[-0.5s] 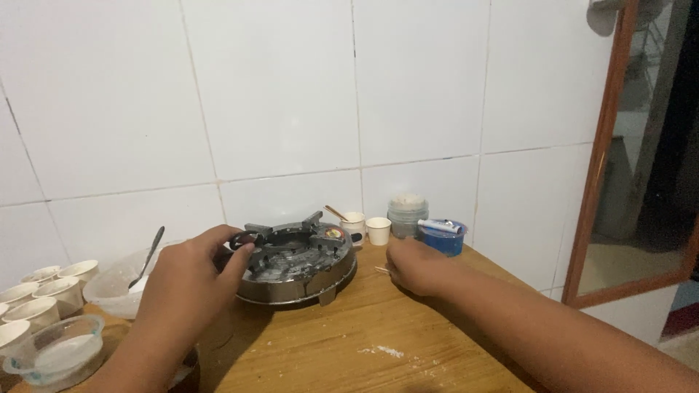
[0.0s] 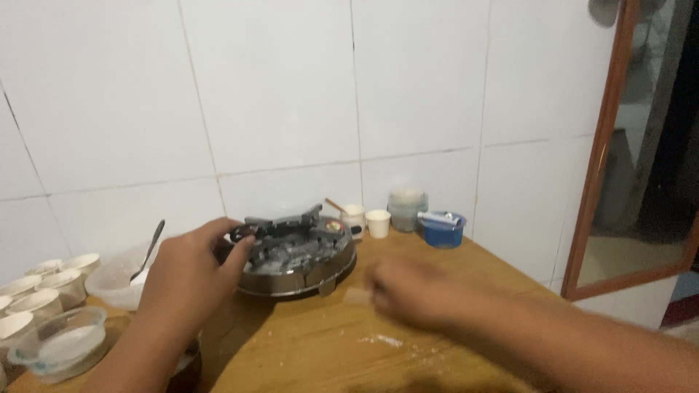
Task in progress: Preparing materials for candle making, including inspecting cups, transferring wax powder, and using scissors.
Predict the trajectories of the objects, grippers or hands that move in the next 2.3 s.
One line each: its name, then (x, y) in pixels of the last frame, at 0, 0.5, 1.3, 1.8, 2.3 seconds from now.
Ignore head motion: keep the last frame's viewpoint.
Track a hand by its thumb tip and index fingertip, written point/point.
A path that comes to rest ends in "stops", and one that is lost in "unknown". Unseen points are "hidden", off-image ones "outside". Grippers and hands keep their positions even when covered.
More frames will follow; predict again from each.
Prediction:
small flat pale stick: (358, 296) (384, 254) (373, 276) (350, 324) (426, 388)
right hand: (386, 296)/(381, 306) (397, 255)/(403, 262) (390, 279)/(390, 279) (372, 321)/(368, 329) (437, 376)/(442, 382)

